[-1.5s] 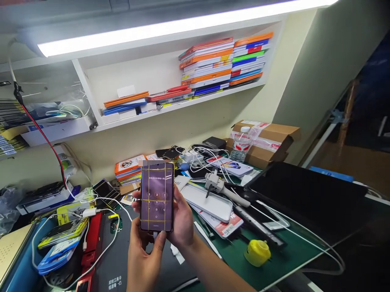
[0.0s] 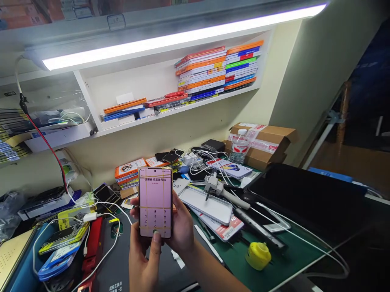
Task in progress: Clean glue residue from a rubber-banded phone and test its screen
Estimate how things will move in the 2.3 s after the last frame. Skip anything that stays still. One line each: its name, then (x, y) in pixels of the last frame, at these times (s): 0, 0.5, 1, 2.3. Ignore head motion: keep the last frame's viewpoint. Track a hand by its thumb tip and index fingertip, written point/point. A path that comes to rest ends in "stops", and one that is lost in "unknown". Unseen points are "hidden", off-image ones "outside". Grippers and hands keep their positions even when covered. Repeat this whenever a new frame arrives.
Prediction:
rubber-banded smartphone: (155, 203) (153, 202) (148, 209) (142, 205)
left hand: (156, 227)/(149, 223) (157, 226)/(150, 222) (153, 230)/(146, 224) (138, 231)/(134, 212)
right hand: (171, 190)/(139, 190) (169, 189)/(143, 190) (160, 196)/(138, 194) (149, 199)/(143, 200)

